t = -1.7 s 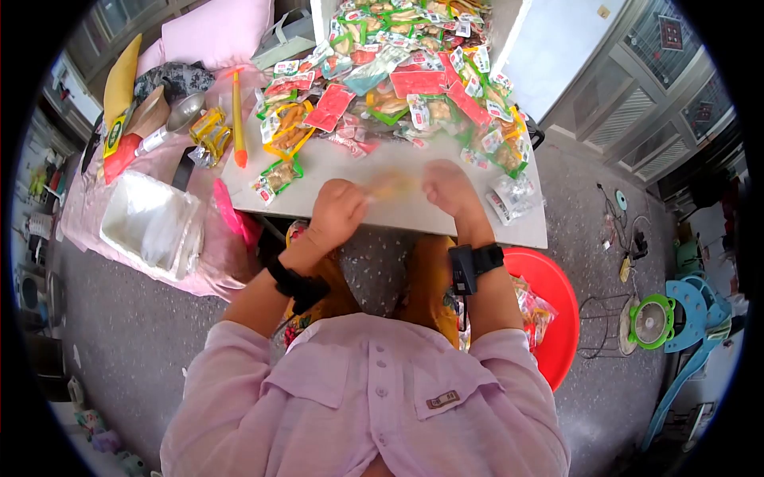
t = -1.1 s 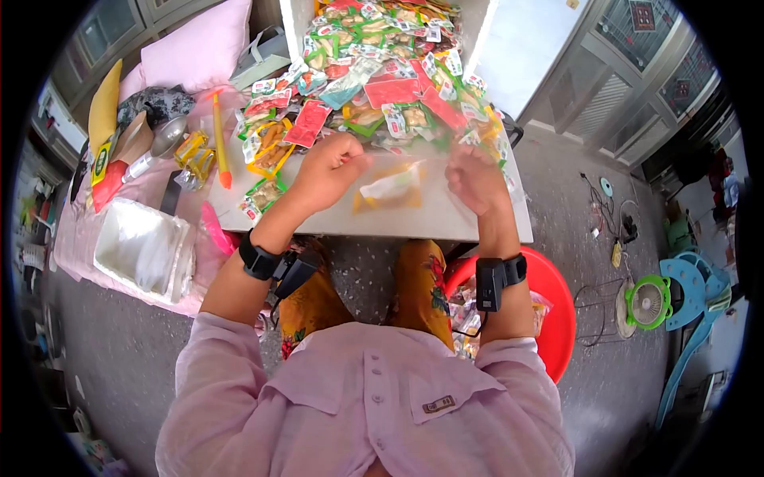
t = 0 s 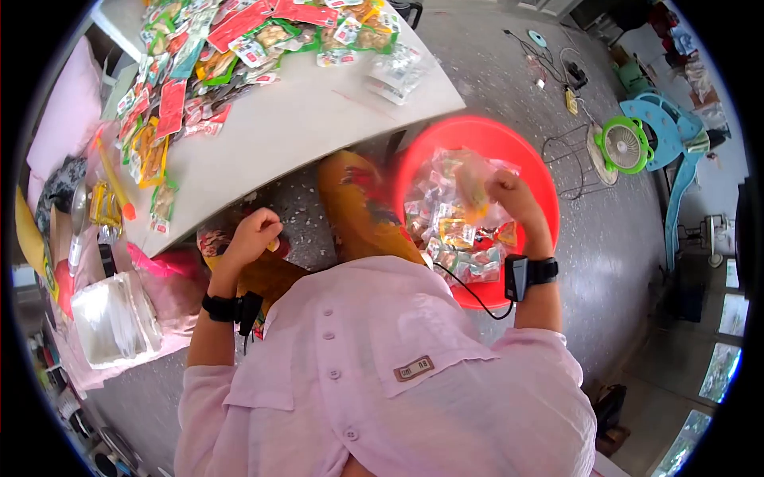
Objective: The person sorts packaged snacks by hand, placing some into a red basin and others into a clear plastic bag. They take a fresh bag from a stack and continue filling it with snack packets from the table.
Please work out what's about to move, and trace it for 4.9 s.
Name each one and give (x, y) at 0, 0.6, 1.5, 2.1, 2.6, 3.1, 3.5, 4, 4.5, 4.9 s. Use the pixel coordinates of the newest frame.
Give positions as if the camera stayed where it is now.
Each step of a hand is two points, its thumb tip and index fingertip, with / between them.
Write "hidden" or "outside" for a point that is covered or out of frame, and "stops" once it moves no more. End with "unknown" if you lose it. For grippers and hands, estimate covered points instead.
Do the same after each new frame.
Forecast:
clear plastic zip bag: hidden hidden hidden (111, 317) (104, 314) (136, 184) (220, 149) (220, 143) (210, 154) (210, 154)
left hand: (280, 226)/(276, 225) (275, 236)/(275, 234) (118, 290)/(113, 288) (119, 317)/(115, 322) (108, 324)/(111, 328) (159, 211)/(159, 209) (250, 165)/(254, 168) (260, 159)/(265, 161) (188, 180)/(172, 172) (153, 217)/(145, 204)
right hand: (489, 186)/(492, 191) (522, 226)/(523, 229) (366, 170)/(364, 162) (342, 178)/(340, 170) (340, 177)/(339, 170) (312, 163)/(312, 158) (262, 148)/(263, 145) (261, 146)/(261, 149) (273, 136)/(273, 135) (275, 133)/(278, 118)

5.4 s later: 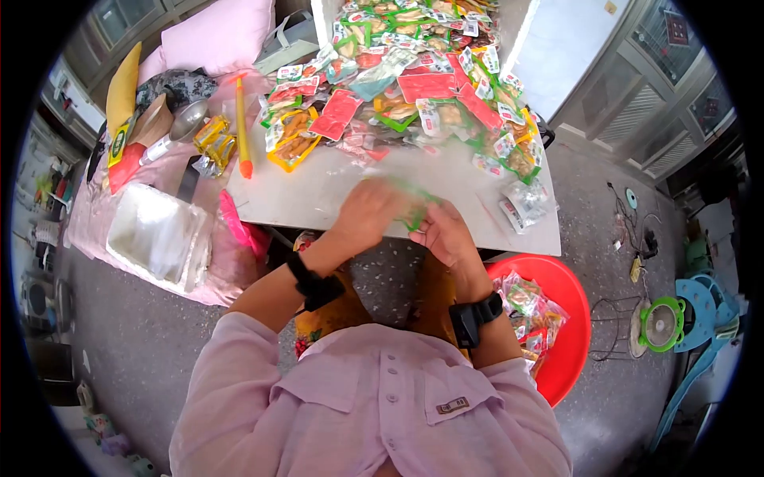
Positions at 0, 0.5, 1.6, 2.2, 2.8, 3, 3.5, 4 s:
clear plastic zip bag: (364, 184) (372, 187) (370, 192) (370, 192) (379, 186) (382, 183) (380, 183) hidden
green snack packet with white label: (406, 203) (448, 196) (448, 210) (445, 210) (399, 188) (389, 184) (374, 176) hidden
left hand: (389, 212)/(403, 197) (414, 210)/(404, 188) (407, 209)/(400, 207) (403, 205)/(398, 208) (416, 216)/(413, 214) (414, 216)/(410, 214) (409, 215)/(403, 210) (432, 123)/(434, 120)
right hand: (430, 203)/(422, 200) (472, 205)/(472, 202) (472, 218)/(473, 217) (468, 216)/(470, 216) (428, 199)/(428, 196) (422, 202)/(420, 196) (440, 180)/(442, 173) (450, 195)/(450, 190)

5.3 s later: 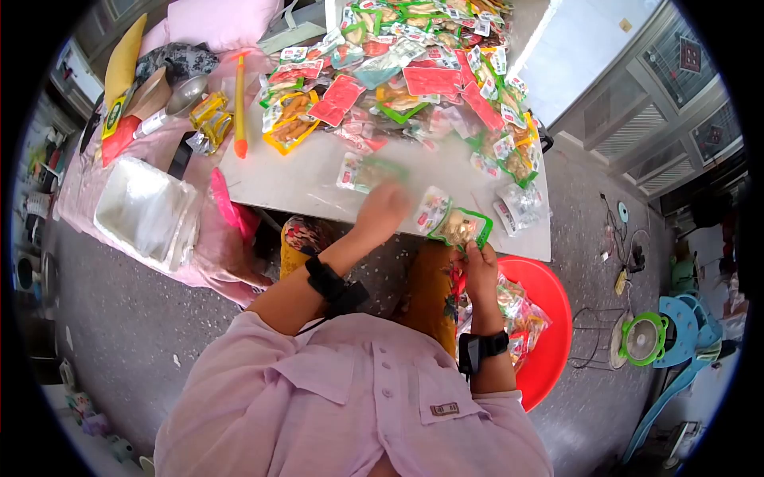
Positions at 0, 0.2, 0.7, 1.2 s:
green snack packet with white label: (454, 222) (459, 218) (432, 216) (420, 205)
left hand: (411, 204)/(403, 195) (407, 219)/(396, 203) (398, 210)/(393, 209) (401, 210)/(396, 209)
right hand: (472, 242)/(465, 240) (475, 235)/(466, 235) (451, 230)/(444, 231) (436, 211)/(428, 212)

